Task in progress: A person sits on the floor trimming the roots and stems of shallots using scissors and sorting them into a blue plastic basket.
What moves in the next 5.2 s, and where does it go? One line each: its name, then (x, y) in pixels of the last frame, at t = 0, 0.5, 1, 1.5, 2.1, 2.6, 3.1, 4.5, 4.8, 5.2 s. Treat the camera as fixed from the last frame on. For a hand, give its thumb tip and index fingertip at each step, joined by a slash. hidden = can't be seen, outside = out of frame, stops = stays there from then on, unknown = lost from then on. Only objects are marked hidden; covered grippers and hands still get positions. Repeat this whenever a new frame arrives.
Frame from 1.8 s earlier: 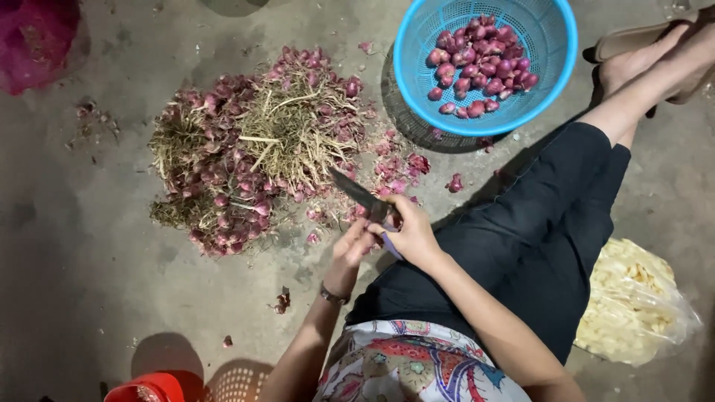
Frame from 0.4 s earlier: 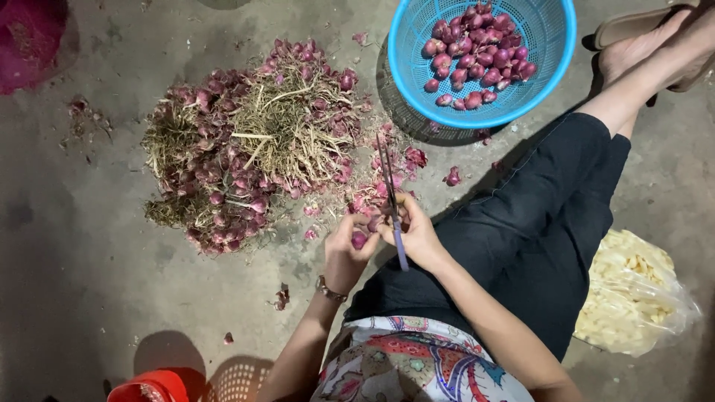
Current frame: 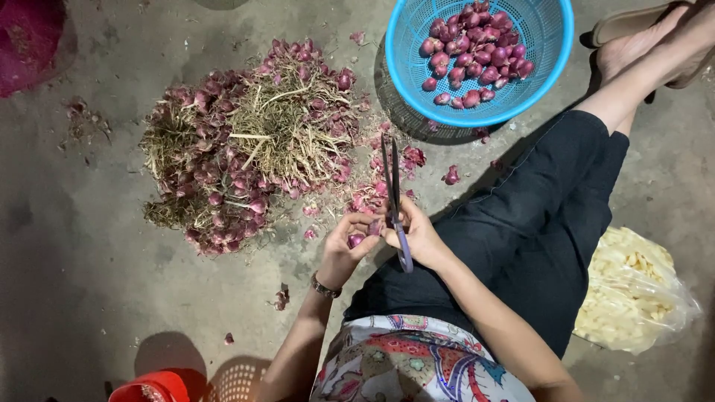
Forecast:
purple-handled scissors: (395, 212) (400, 210) (399, 210) (398, 207) (391, 211) (406, 195) (387, 207) (381, 208) (380, 217) (409, 202)
small purple shallot: (355, 240) (350, 241) (352, 240) (355, 239) hidden hidden (314, 212) (376, 228) (367, 232) (374, 214)
brownish shallot: (377, 227) (374, 227) (377, 231) (379, 226) (375, 225) (258, 289) (272, 304) stops
left hand: (378, 237)/(371, 220) (367, 230)/(374, 213) (364, 233)/(374, 220) (372, 235)/(375, 216) (364, 237)/(373, 220) (262, 288)/(264, 286) (316, 220)/(305, 199) (376, 225)/(369, 209) (384, 230)/(376, 228) (362, 206)/(371, 200)
right hand: (382, 233)/(387, 209) (382, 230)/(389, 207) (385, 229)/(389, 210) (387, 225)/(391, 205) (377, 228)/(385, 206) (389, 220)/(400, 195) (379, 233)/(387, 200) (382, 228)/(387, 196) (381, 232)/(383, 204) (393, 227)/(397, 207)

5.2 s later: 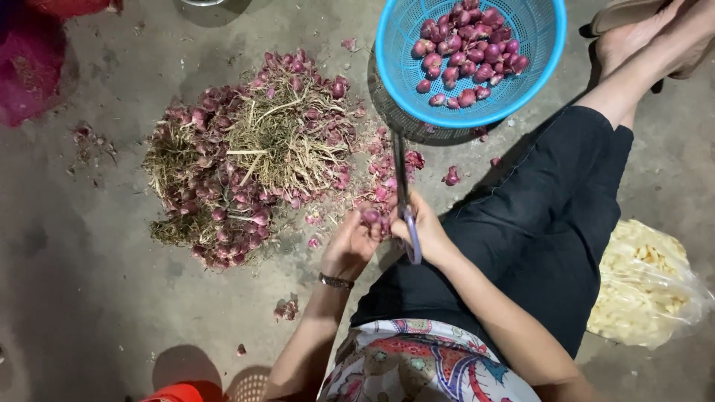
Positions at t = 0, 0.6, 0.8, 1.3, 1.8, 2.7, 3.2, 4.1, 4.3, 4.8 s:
purple-handled scissors: (404, 203) (401, 204) (399, 202) (397, 204) (445, 162) (355, 210) (353, 210) (364, 209) (371, 206) (390, 186)
small purple shallot: (371, 217) (382, 211) (374, 217) (380, 229) hidden hidden hidden hidden hidden hidden
pink-red shallot: hidden hidden hidden hidden hidden (320, 207) (328, 210) (335, 204) (337, 199) (370, 206)
left hand: (359, 210)/(368, 203) (384, 224)/(375, 215) (370, 214)/(369, 207) (375, 212)/(374, 206) (348, 167)/(341, 159) (307, 197)/(309, 199) (318, 200)/(318, 201) (326, 202)/(324, 192) (336, 201)/(330, 189) (367, 214)/(359, 200)
right hand: (390, 229)/(393, 209) (383, 221)/(391, 203) (386, 223)/(389, 203) (387, 222)/(396, 195) (424, 149)/(443, 141) (344, 216)/(365, 220) (342, 223)/(361, 221) (368, 229)/(373, 209) (367, 223)/(374, 209) (374, 200)/(377, 187)

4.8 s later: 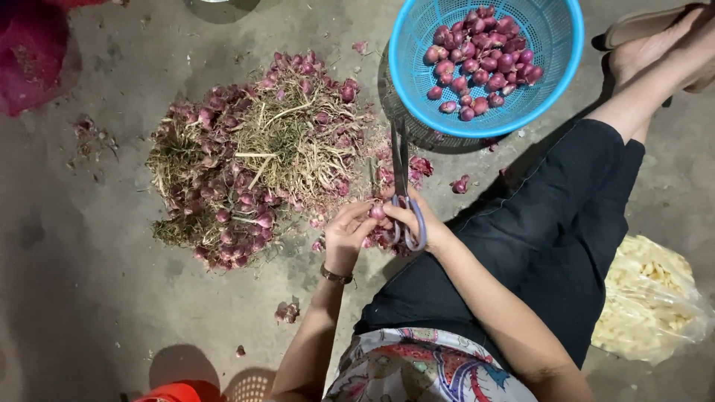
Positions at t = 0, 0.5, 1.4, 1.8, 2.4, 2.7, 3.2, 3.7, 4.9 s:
purple-handled scissors: (401, 192) (394, 200) (381, 212) (404, 200) (402, 197) (389, 205) (386, 201) (353, 213) (370, 200)
pink-red shallot: (378, 211) (380, 215) (344, 210) (357, 180) (529, 28) stops
pink-red shallot: hidden hidden hidden hidden hidden hidden hidden (311, 208) (342, 207)
left hand: (377, 220)/(370, 206) (381, 224)/(379, 203) (337, 205)/(336, 200) (361, 180)/(361, 173) (345, 181)/(323, 181) (340, 191)/(329, 186) (309, 202)/(308, 197) (320, 205)/(309, 199) (344, 214)/(336, 198)
right hand: (385, 206)/(388, 193) (384, 221)/(388, 193) (381, 235)/(386, 203) (399, 213)/(407, 199) (400, 212)/(405, 196) (390, 221)/(392, 204) (387, 214)/(391, 202) (359, 226)/(367, 213) (364, 221)/(368, 198)

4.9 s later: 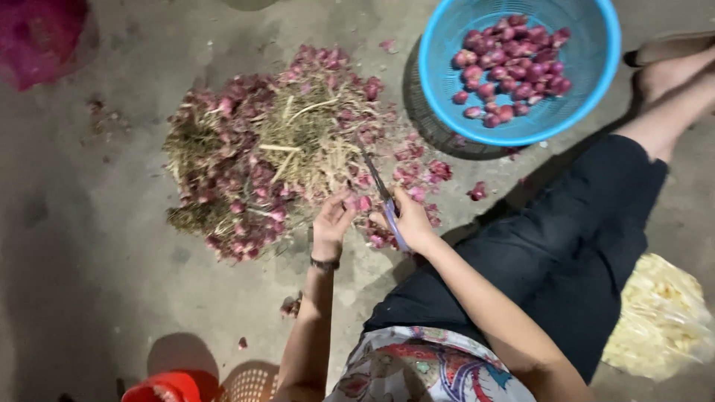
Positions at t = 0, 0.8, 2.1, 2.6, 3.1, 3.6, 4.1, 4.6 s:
purple-handled scissors: (385, 199) (456, 203) (420, 210) (409, 218) (450, 206) (449, 209) (444, 211) (458, 201)
pink-red shallot: (355, 203) (414, 226) (370, 210) (367, 213) (416, 216) (421, 227) (418, 230) hidden
left hand: (357, 211)/(349, 194) (401, 221)/(401, 219) (373, 203)/(369, 190) (371, 199)/(367, 187) (415, 228)/(417, 206) (422, 236)/(423, 218) (422, 241)/(423, 220) (431, 158)/(429, 141)
right hand: (378, 219)/(383, 196) (429, 224)/(437, 201) (412, 231)/(422, 204) (410, 241)/(414, 214) (423, 221)/(438, 200) (422, 230)/(434, 205) (429, 233)/(434, 209) (437, 213)/(447, 198)

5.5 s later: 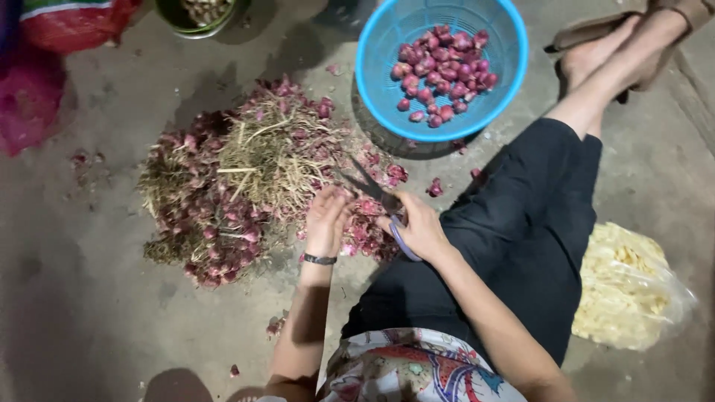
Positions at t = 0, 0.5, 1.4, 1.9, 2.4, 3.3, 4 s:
purple-handled scissors: (385, 201) (371, 209) (385, 208) (404, 197) (416, 188) (396, 197) (403, 195)
pink-red shallot: (338, 198) (326, 204) (367, 221) (377, 216) (388, 209) (372, 209) (368, 208)
left hand: (342, 198)/(337, 183) (335, 202)/(330, 187) (369, 230)/(366, 213) (378, 225)/(374, 206) (372, 217)/(371, 195) (374, 224)/(368, 192) (363, 214)/(365, 195)
right hand: (379, 224)/(390, 197) (371, 232)/(375, 204) (378, 223)/(383, 197) (386, 216)/(391, 195) (396, 206)/(402, 187) (381, 220)/(393, 193) (388, 213)/(394, 196)

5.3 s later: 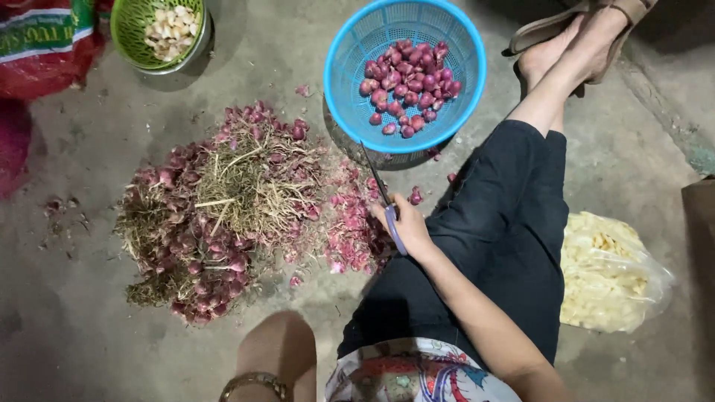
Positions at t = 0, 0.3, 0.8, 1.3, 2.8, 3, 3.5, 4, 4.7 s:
purple-handled scissors: (387, 203) (382, 201) (385, 201) (386, 201) (357, 222) (349, 234) (369, 208) (362, 215) (333, 226)
shallot cluster with dry stems: hidden hidden hidden hidden (290, 220) (306, 194) (318, 169) (322, 189) (309, 222)
left hand: (324, 232)/(326, 208) (312, 217)/(317, 198) (282, 222)/(287, 212) (276, 164)/(290, 154) (269, 212)/(260, 205) (277, 221)/(271, 215) (318, 171)/(318, 173) (315, 184)/(311, 186) (310, 224)/(304, 216)
right hand: (374, 206)/(384, 206) (367, 207)/(380, 210) (370, 207)/(381, 207) (371, 205)/(382, 206) (347, 233)/(363, 235) (340, 244)/(353, 240) (357, 212)/(365, 222) (347, 222)/(364, 227) (336, 238)/(340, 228)

